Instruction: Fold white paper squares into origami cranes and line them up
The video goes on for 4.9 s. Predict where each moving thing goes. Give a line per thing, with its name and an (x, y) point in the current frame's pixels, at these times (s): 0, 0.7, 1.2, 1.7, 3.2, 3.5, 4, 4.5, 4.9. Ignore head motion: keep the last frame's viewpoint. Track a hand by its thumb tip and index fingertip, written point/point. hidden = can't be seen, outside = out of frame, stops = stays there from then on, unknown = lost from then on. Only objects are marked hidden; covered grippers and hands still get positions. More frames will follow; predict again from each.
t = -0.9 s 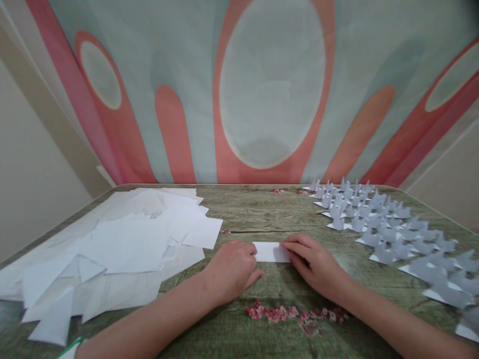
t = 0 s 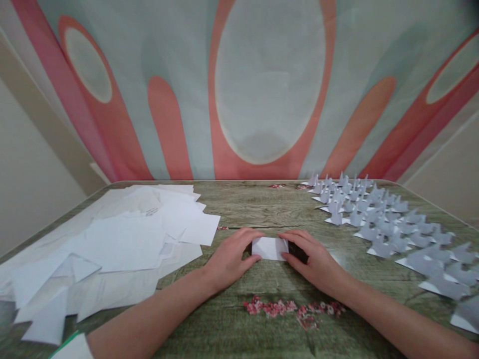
small folded white paper square: (269, 248) (272, 250) (272, 251) (272, 251) (278, 256) (279, 253) (275, 257) stops
left hand: (261, 259)/(267, 238) (260, 256)/(269, 240) (260, 257)/(270, 240) (262, 257)/(269, 238) (260, 254)/(272, 241) (265, 260)/(274, 253) (267, 275)/(269, 274) (263, 274)/(267, 269) (261, 271)/(267, 268)
right hand: (288, 254)/(279, 238) (291, 245)/(282, 245) (291, 248)/(282, 246) (291, 247)/(282, 245) (292, 248)/(278, 249) (291, 246)/(282, 252) (289, 249)/(283, 253) (297, 255)/(284, 256) (296, 258)/(281, 253)

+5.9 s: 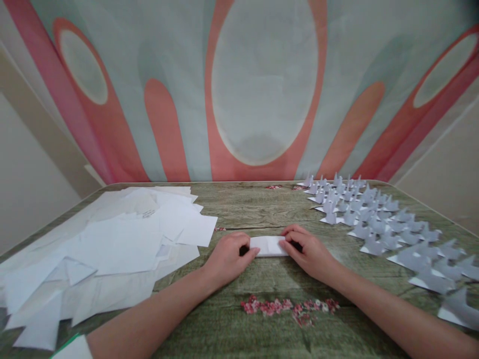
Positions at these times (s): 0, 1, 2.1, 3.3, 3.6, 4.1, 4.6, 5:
right hand: (283, 243)/(284, 250) (283, 246)/(283, 248) (285, 243)/(287, 247) (284, 245)/(280, 241) (284, 246)/(278, 244) stops

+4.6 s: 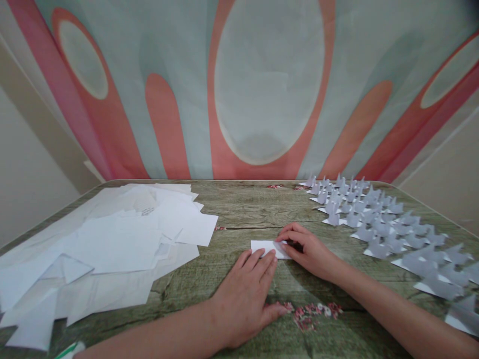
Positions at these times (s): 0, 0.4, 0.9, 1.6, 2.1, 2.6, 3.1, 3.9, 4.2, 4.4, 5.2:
right hand: (285, 246)/(278, 245) (286, 246)/(279, 245) (286, 246)/(279, 245) (287, 246)/(279, 245) (287, 245)/(279, 244) (288, 254)/(278, 253) (289, 271)/(274, 266) (295, 264)/(295, 270) (298, 261)/(297, 264) (288, 269)/(280, 260) (287, 269)/(278, 261)

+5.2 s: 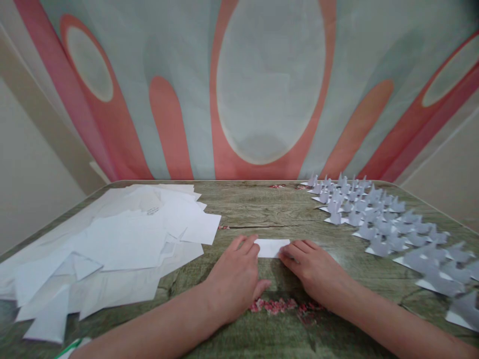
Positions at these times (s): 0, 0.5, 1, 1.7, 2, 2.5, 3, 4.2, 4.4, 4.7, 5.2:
small folded white paper square: (272, 248) (273, 248) (272, 248) (281, 243) (280, 240) (279, 243) (278, 244) stops
left hand: (272, 286)/(260, 261) (271, 284)/(262, 259) (263, 263)/(257, 262) (265, 253)/(266, 233) (275, 248)/(275, 227) (276, 247)/(280, 230) stops
right hand: (289, 266)/(281, 259) (304, 259)/(294, 261) (279, 258)/(269, 239) (284, 243)/(279, 235) (285, 241)/(282, 235) (286, 246)/(283, 235) (296, 237)/(297, 225) (292, 242)/(290, 234) (292, 243)/(290, 234) (292, 243)/(290, 234) (290, 246)/(287, 237)

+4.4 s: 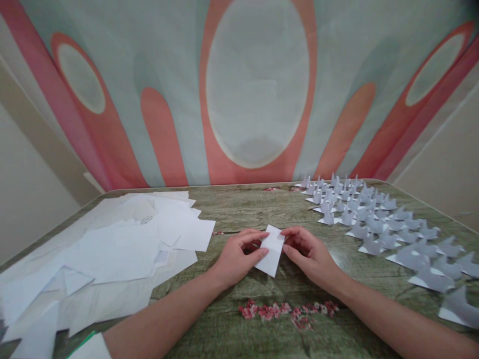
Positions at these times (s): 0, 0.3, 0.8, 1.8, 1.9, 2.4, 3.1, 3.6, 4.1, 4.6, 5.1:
left hand: (268, 252)/(272, 237) (268, 252)/(271, 236) (267, 250)/(272, 237) (263, 241)/(270, 236) (263, 242)/(270, 236) (267, 247)/(272, 237) (271, 255)/(269, 243) (268, 249)/(271, 244) (272, 255)/(274, 244) (274, 260)/(275, 247) (275, 269)/(276, 249)
right hand: (284, 247)/(283, 238) (284, 247)/(282, 237) (282, 250)/(280, 241) (281, 253)/(279, 241) (280, 254)/(278, 240) (281, 254)/(278, 244) (288, 248)/(279, 244) (288, 249)/(279, 243) (286, 250)/(277, 245) (284, 252)/(276, 247) (284, 252)/(279, 250)

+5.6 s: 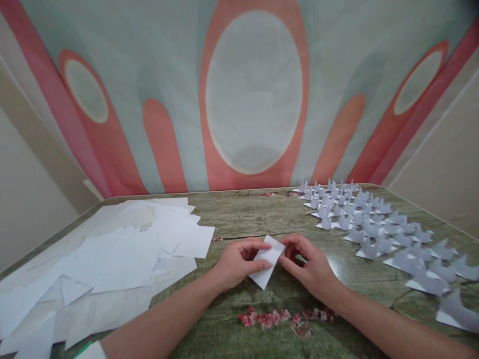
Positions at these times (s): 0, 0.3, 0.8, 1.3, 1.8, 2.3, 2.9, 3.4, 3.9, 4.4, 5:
small folded white paper square: (266, 262) (266, 260) (266, 264) (269, 265) (265, 261) (265, 263) (265, 265) (264, 266) (266, 268) (267, 269) (272, 278)
left hand: (273, 268)/(272, 251) (272, 265)/(272, 247) (270, 263)/(271, 252) (269, 254)/(271, 259) (263, 247)/(264, 252) (262, 247)/(261, 249) (263, 249)/(266, 249) (263, 250)/(264, 253) (264, 251)/(264, 256) (264, 252)/(265, 257) (272, 260)/(273, 264)
right hand: (281, 257)/(281, 247) (282, 256)/(281, 251) (282, 252)/(281, 257) (281, 255)/(281, 262) (280, 260)/(277, 263) (278, 260)/(273, 263) (279, 259)/(271, 261) (276, 262)/(272, 264) (277, 264)/(271, 265) (276, 263)/(272, 268) (272, 268)/(272, 272)

